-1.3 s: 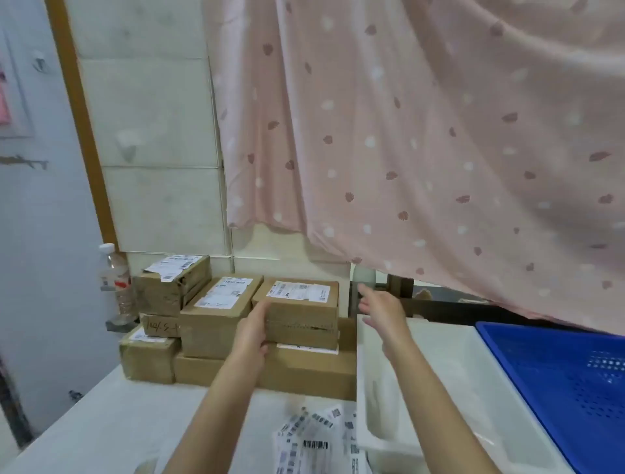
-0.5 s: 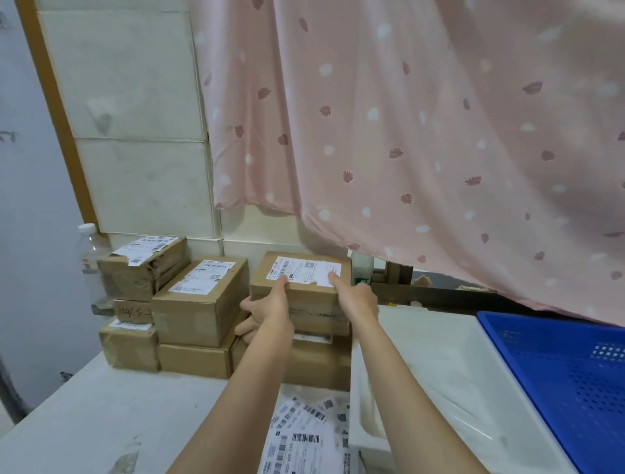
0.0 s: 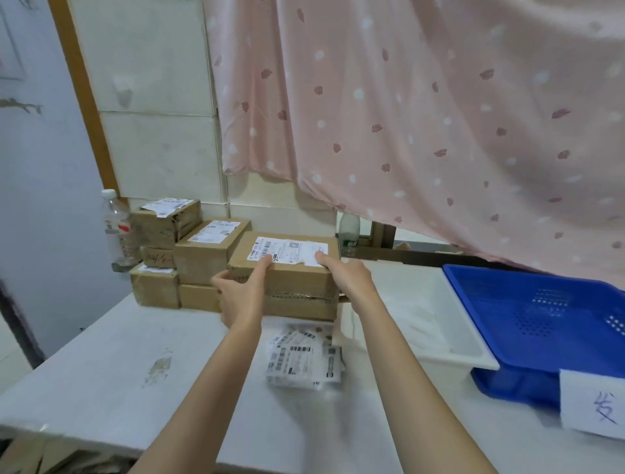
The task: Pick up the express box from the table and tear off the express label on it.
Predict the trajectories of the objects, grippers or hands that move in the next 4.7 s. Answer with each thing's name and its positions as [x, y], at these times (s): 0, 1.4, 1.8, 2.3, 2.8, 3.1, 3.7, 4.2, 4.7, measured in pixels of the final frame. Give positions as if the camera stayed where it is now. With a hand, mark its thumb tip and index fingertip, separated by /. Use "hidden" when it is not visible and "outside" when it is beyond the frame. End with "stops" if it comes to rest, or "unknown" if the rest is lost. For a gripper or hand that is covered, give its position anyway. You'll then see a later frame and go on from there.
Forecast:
taped cardboard express box: [287, 276] [274, 390] [271, 381] [274, 385] stops
white express label: [288, 252] [274, 367] [274, 367] [269, 371] [270, 371] [269, 372] [268, 372] stops
left hand: [268, 252]/[234, 273] [222, 332]/[229, 326] [239, 333]/[252, 340] [241, 336]/[248, 346] stops
right hand: [318, 251]/[332, 267] [301, 321]/[302, 315] [254, 332]/[240, 339] [245, 337]/[241, 340] [245, 341]/[239, 342] [246, 338]/[243, 344] [256, 347]/[249, 350] [247, 356]/[230, 357] [244, 356]/[236, 359]

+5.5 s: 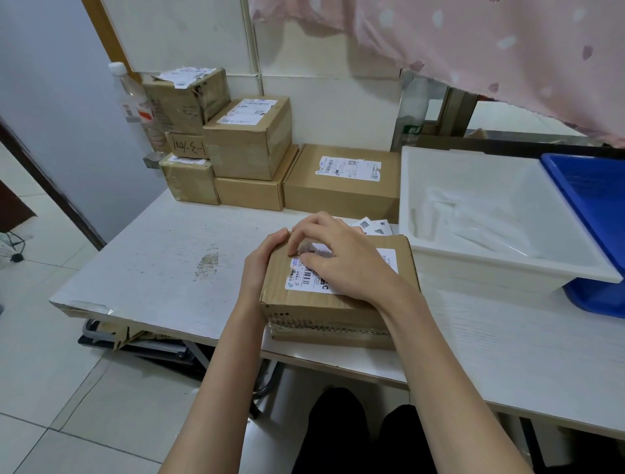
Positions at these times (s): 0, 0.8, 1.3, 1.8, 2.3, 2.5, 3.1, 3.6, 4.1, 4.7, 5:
right hand: [300, 251]/[288, 253] [299, 256]/[291, 259] [301, 253]/[291, 255] [301, 254]/[292, 258] [291, 254]/[293, 256] [292, 247]/[293, 252] [289, 253]/[293, 256] [300, 249]/[295, 249] [299, 251]/[299, 258] [308, 252]/[301, 259] [307, 264]/[279, 263]

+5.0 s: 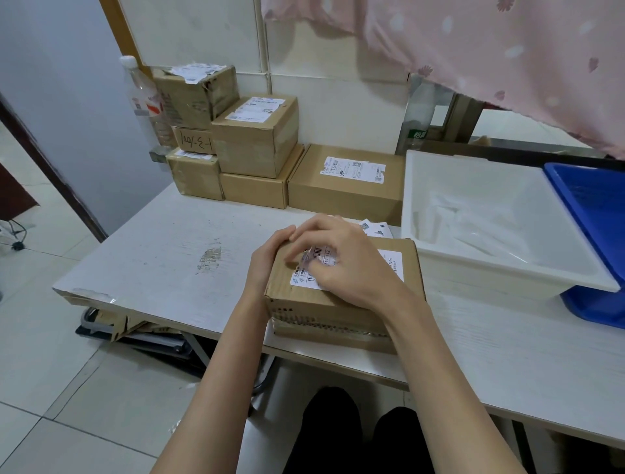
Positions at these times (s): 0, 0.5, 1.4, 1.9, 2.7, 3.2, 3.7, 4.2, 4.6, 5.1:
right hand: [310, 260]/[282, 259] [303, 261]/[302, 264] [317, 256]/[322, 267] [316, 259]/[325, 268] [336, 238]/[345, 258] [328, 240]/[321, 239] [339, 239]/[330, 226] [335, 243]/[330, 245] [336, 243]/[336, 247] [328, 250]/[306, 244]

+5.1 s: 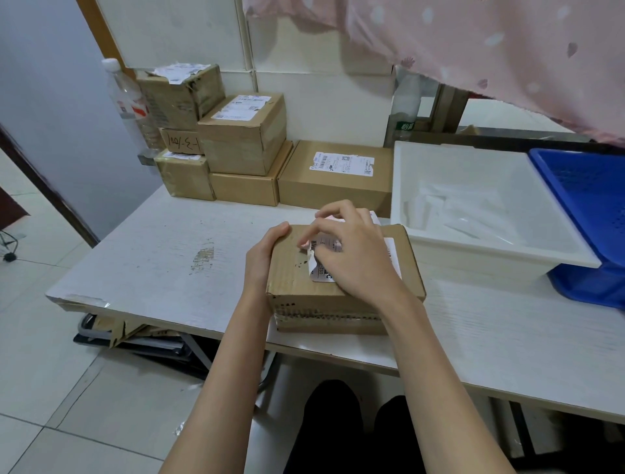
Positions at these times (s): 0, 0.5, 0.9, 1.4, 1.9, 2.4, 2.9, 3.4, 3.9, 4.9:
white express label: [332, 258] [334, 260] [327, 250] [320, 245] [333, 259] [336, 257] [343, 257] [344, 258] stops
right hand: [318, 244]/[297, 238] [311, 221]/[328, 231] [326, 248]/[331, 257] [296, 237]/[329, 251] [316, 213]/[336, 243] [341, 237]/[347, 252] [351, 213]/[345, 230] [351, 236]/[337, 236] [369, 235]/[351, 217] [374, 236]/[374, 226]

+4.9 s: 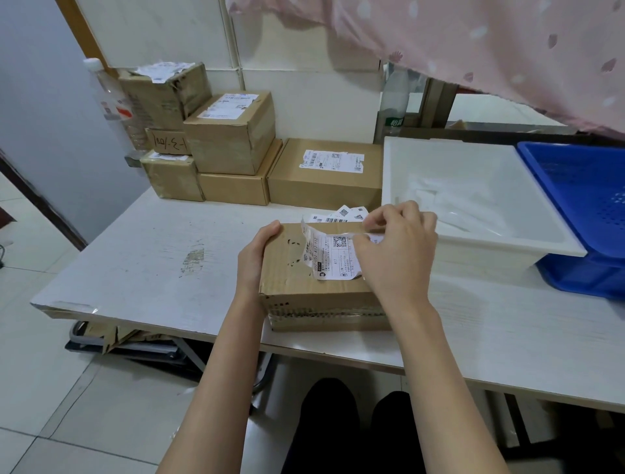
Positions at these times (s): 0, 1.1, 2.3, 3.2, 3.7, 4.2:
right hand: [365, 233]/[364, 223] [378, 230]/[366, 223] [373, 240]/[386, 211] [386, 229]/[393, 212] [383, 238]/[387, 208] [380, 236]/[385, 224]

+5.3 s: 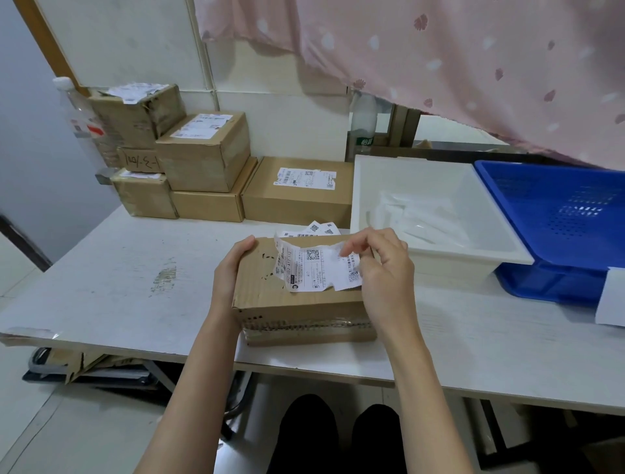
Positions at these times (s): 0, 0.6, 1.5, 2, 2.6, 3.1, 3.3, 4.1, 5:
white express label: [317, 266] [315, 266] [311, 266] [308, 267] [307, 254] [306, 256] [306, 259] [307, 247] [327, 232]
right hand: [364, 265]/[340, 257] [351, 271]/[327, 269] [295, 279]/[296, 266] [273, 296]/[299, 282] [303, 257]/[308, 270] [317, 260]/[315, 270] [303, 268]/[310, 275] [312, 254]/[322, 264] [331, 245]/[332, 247]

